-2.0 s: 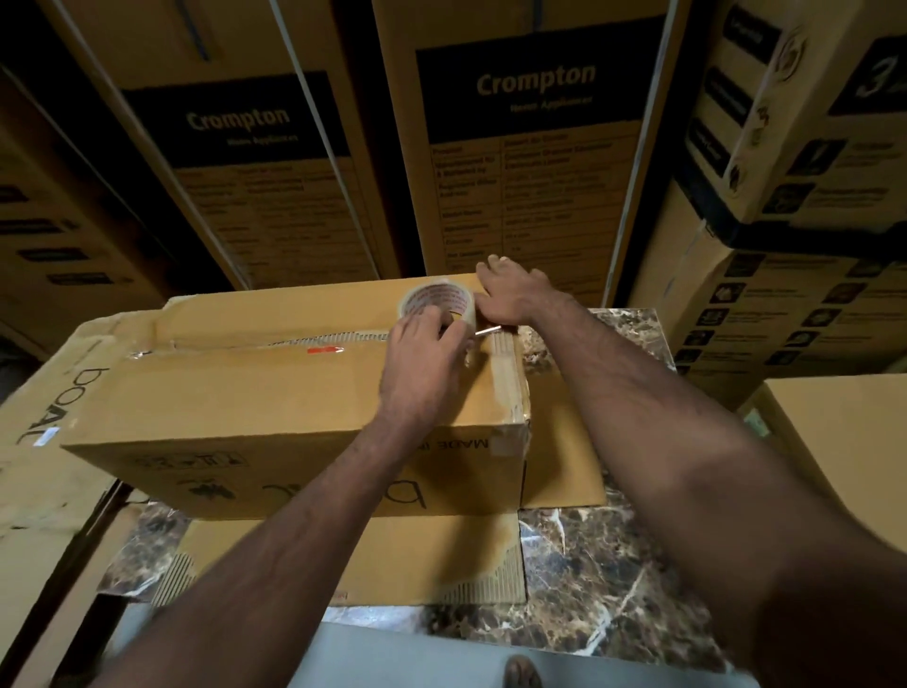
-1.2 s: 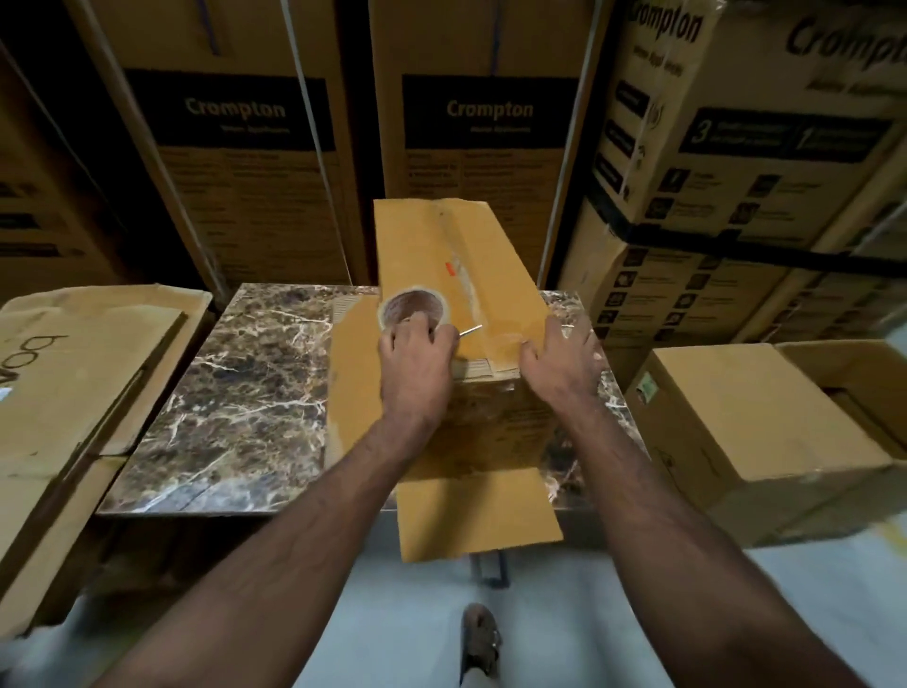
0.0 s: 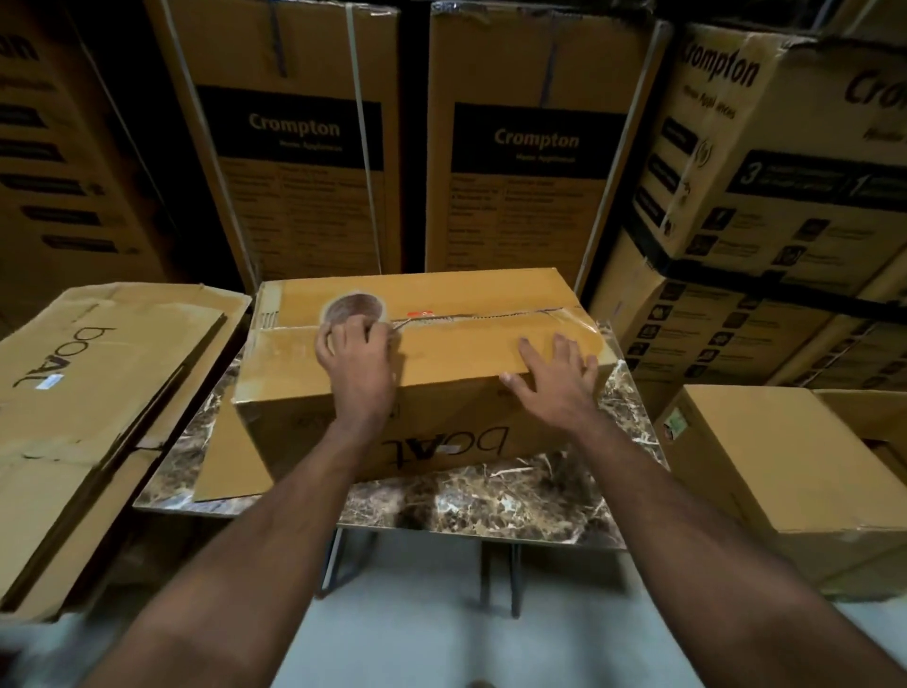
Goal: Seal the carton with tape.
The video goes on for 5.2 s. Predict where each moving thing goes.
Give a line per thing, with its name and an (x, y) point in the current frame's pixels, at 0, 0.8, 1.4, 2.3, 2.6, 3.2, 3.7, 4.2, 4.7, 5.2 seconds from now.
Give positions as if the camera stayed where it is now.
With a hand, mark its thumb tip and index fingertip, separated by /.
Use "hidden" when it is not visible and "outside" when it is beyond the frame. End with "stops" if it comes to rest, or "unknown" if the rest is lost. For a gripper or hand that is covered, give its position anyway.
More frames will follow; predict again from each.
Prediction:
brown boAt cardboard carton: (422, 362) (374, 346) stops
roll of clear tape: (354, 312) (467, 306) (543, 348) (583, 281) (583, 287) (578, 284) (577, 284) (575, 279) (584, 281) (587, 314)
blue-handled scissors: (395, 328) (436, 305) (507, 300) (562, 233) (547, 222) (548, 245) (546, 257) (529, 244) (536, 255) (544, 267)
left hand: (391, 362)/(383, 338) (440, 283)/(459, 283) (536, 318)/(532, 321) (565, 242)/(560, 249) (555, 231)/(552, 239) (551, 252)/(547, 257) (548, 268)/(542, 272) (538, 255)/(528, 256) (551, 275)/(539, 276) (556, 272)/(537, 270)
right hand: (505, 372)/(523, 336) (443, 345)/(462, 324) (531, 357)/(559, 314) (582, 290)/(592, 281) (568, 303)/(581, 287) (583, 270)/(590, 252) (582, 269)/(589, 255) (577, 269)/(588, 255) (570, 287)/(576, 282) (580, 309)/(576, 301)

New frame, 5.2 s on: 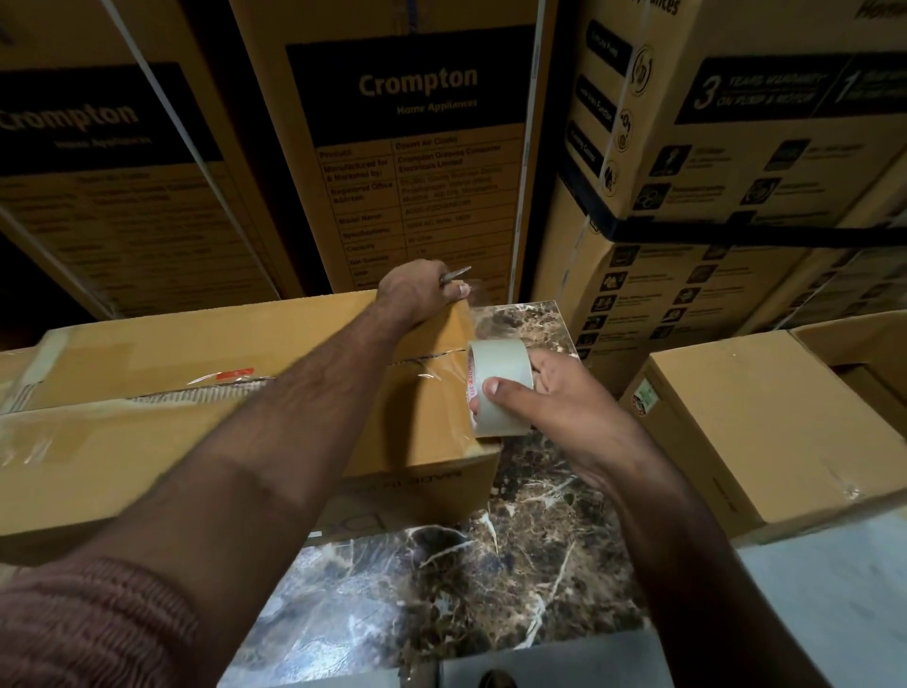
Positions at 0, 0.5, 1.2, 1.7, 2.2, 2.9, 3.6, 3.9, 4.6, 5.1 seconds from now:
roll of clear tape: (500, 386) (501, 391) (517, 453) (507, 498) (510, 557) (500, 561) (494, 550) (500, 550) (520, 573) (515, 552)
blue-handled scissors: (452, 277) (462, 308) (459, 314) (468, 370) (461, 402) (478, 462) (493, 465) (493, 462) (478, 463) (483, 453)
left hand: (468, 284)/(445, 280) (474, 318)/(456, 300) (475, 331)/(454, 305) (477, 380)/(458, 349) (493, 432)/(463, 370) (509, 489)/(480, 389) (505, 486)/(483, 390) (496, 494)/(488, 387) (511, 517)/(480, 386) (508, 493)/(480, 384)
right hand: (485, 384)/(484, 361) (481, 417)/(487, 377) (511, 426)/(509, 413) (487, 492)/(508, 457) (498, 534)/(511, 525) (496, 535)/(505, 527) (486, 510)/(504, 517) (484, 526)/(505, 522) (506, 580)/(526, 575) (504, 555)/(523, 557)

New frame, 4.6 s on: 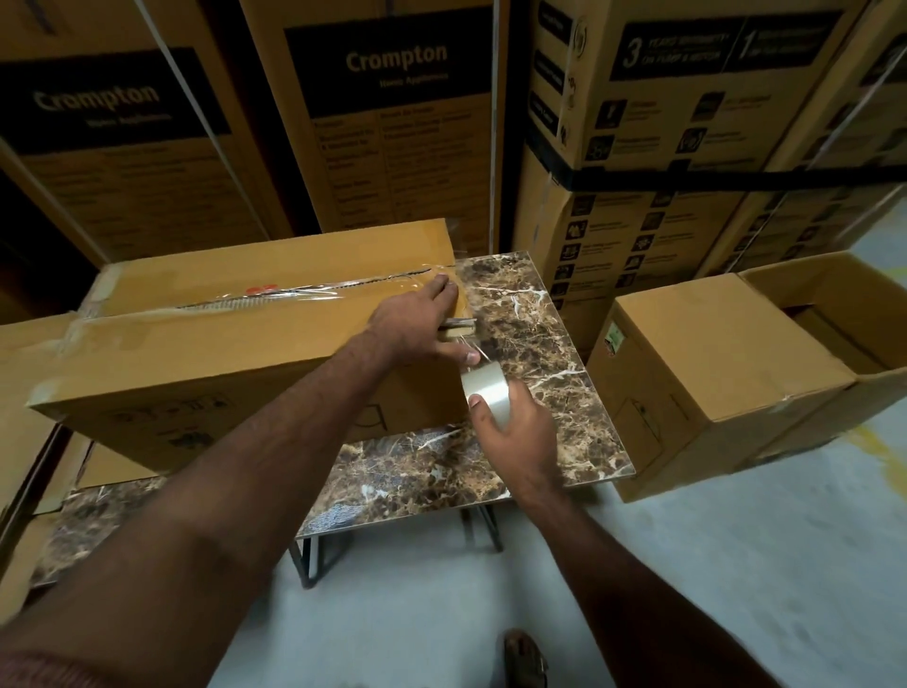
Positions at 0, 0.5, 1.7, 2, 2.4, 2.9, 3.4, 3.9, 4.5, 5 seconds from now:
roll of clear tape: (486, 394) (484, 390) (474, 402) (475, 403) (471, 413) (477, 406) (482, 400) (482, 404) stops
blue-handled scissors: (453, 326) (457, 321) (467, 330) (458, 315) (474, 374) (489, 412) (534, 380) (529, 365) (517, 362) (511, 365)
left hand: (478, 357)/(453, 273) (477, 347)/(453, 271) (471, 357)/(450, 287) (464, 313)/(452, 293) (471, 311)/(514, 345) (481, 341)/(517, 381) (469, 367)/(456, 382) (472, 384)/(461, 371) (457, 375)/(465, 377) (459, 371)/(468, 377)
right hand: (475, 395)/(492, 400) (476, 391)/(490, 396) (474, 370)/(481, 380) (483, 355)/(501, 358) (484, 382)/(473, 369) (480, 423)/(466, 401) (547, 379)/(528, 375) (547, 366)/(526, 365) (535, 362)/(515, 361) (526, 364)/(507, 365)

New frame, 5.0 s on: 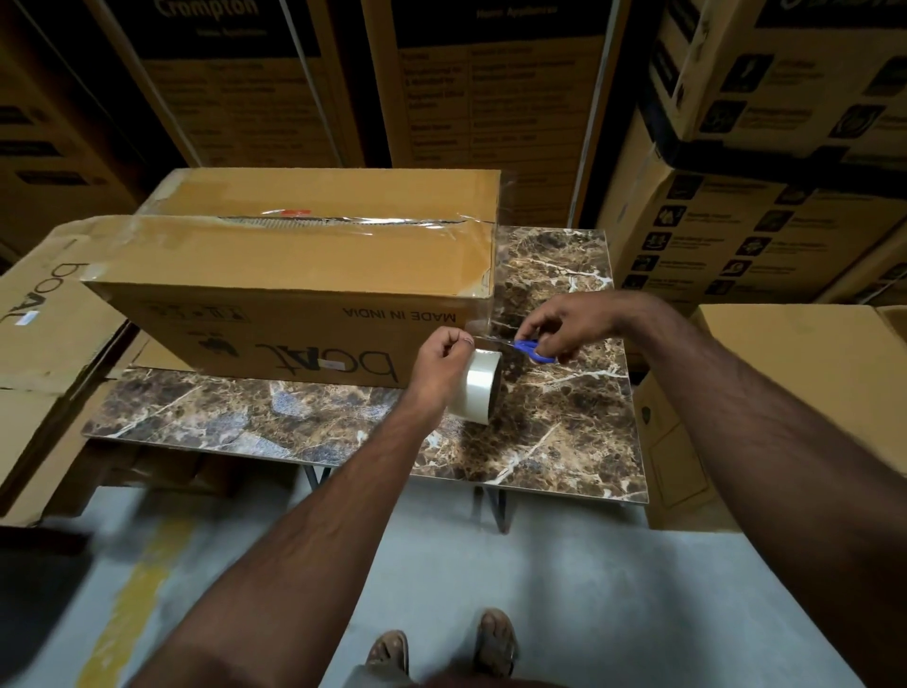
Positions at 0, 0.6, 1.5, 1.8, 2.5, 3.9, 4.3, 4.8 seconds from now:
roll of clear tape: (478, 386) (470, 397) (411, 409) (361, 391) (292, 394) (366, 120) (391, 154) (393, 138)
blue-handled scissors: (524, 348) (508, 348) (418, 347) (378, 326) (309, 330) (419, 147) (439, 179) (441, 167)
left hand: (466, 341)/(473, 349) (467, 348)/(468, 358) (407, 369)/(414, 368) (347, 351)/(356, 349) (291, 333)/(296, 314) (416, 141)/(415, 119) (429, 187)/(431, 163) (435, 173)/(433, 148)
right hand: (541, 351)/(521, 346) (528, 349)/(513, 347) (419, 365)/(417, 336) (364, 353)/(375, 327) (303, 352)/(304, 318) (485, 169)/(500, 152) (486, 158)/(488, 181) (506, 194)/(501, 212)

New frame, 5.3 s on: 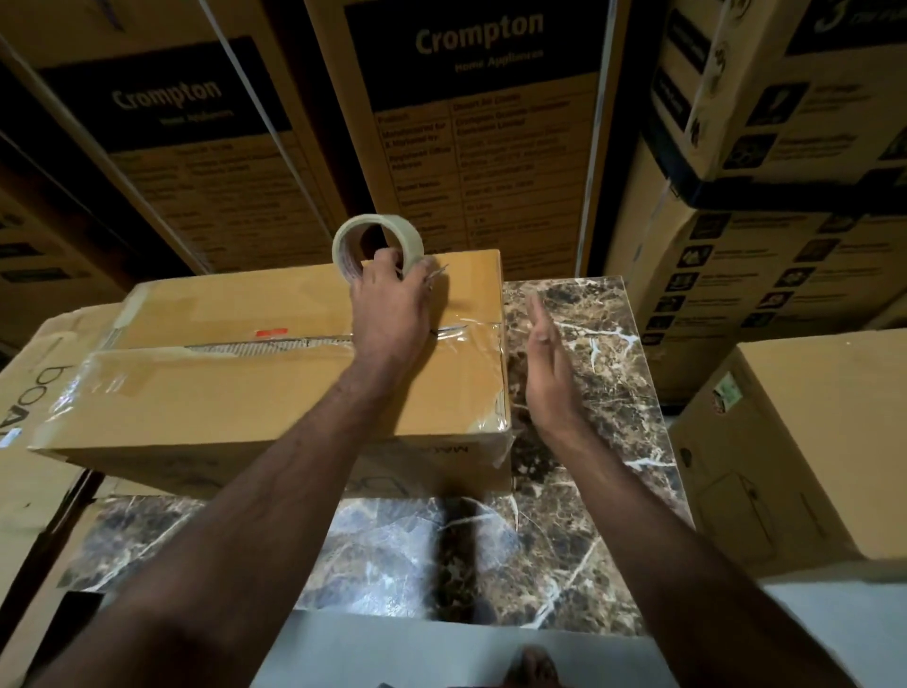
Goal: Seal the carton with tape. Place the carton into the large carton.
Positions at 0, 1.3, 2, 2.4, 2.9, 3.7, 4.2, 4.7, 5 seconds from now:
brown boAt cardboard carton: (291, 380) (291, 380) (291, 380) (291, 380) (291, 380) (277, 414) (282, 399) (251, 360) (237, 306)
roll of clear tape: (377, 250) (369, 280) (399, 276) (565, 380) (671, 567) (670, 577) stops
blue-handled scissors: (434, 274) (424, 310) (416, 297) (556, 394) (615, 587) hidden hidden (594, 573) (594, 573)
left hand: (426, 288)/(424, 259) (417, 320)/(415, 292) (419, 300)/(432, 282) (539, 364)/(584, 354) (611, 565)/(612, 565) (489, 384)/(491, 393) (520, 381)/(444, 325) (430, 379)/(361, 288) (276, 351)/(162, 240)
right hand: (534, 326)/(536, 296) (474, 445)/(461, 400) (456, 325)/(448, 266) (562, 402)/(564, 387) (648, 605)/(655, 579) (506, 389)/(487, 407) (510, 410)/(447, 419) (431, 394)/(383, 396) (348, 360)/(336, 361)

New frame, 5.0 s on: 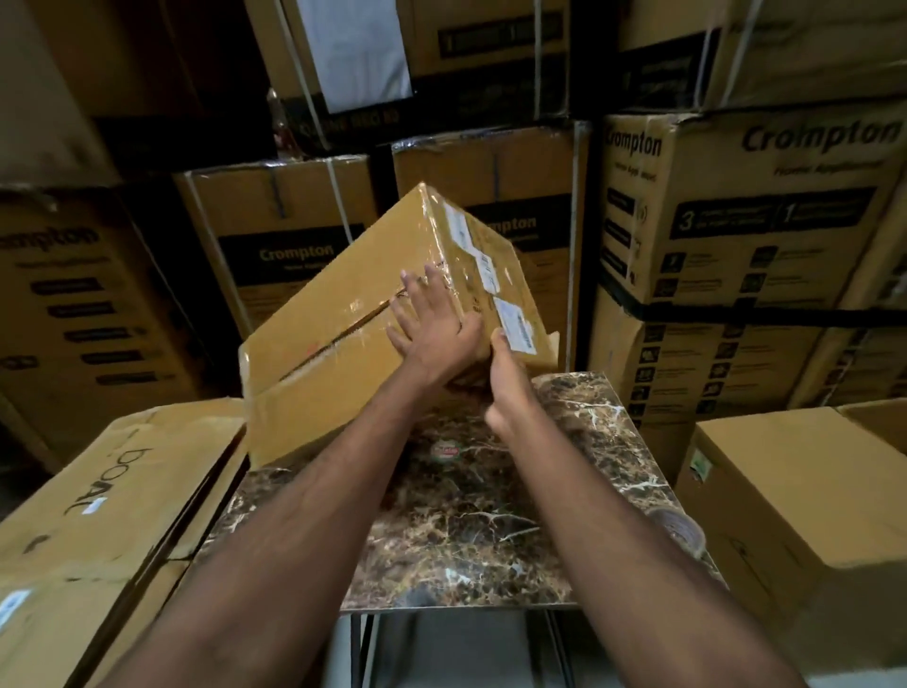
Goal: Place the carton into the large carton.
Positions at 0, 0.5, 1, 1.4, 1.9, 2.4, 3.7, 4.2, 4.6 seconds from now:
brown boAt cardboard carton: (397, 323) (461, 293) (474, 264) (429, 297) (425, 408) (428, 430) (437, 421) (437, 438) (443, 416)
left hand: (472, 311)/(427, 262) (389, 236)/(325, 223) (389, 221)/(360, 208) (346, 382)/(322, 374) (344, 438)/(335, 439) (366, 444)/(331, 417) (370, 408)/(358, 397) (394, 343)/(383, 335) (388, 326)/(386, 305)
right hand: (493, 327)/(473, 341) (510, 318)/(559, 302) (520, 309)/(574, 277) (483, 348)/(519, 311) (470, 477)/(493, 420) (456, 446)/(469, 404) (484, 388)/(481, 338) (428, 314)/(444, 292) (436, 282)/(459, 274)

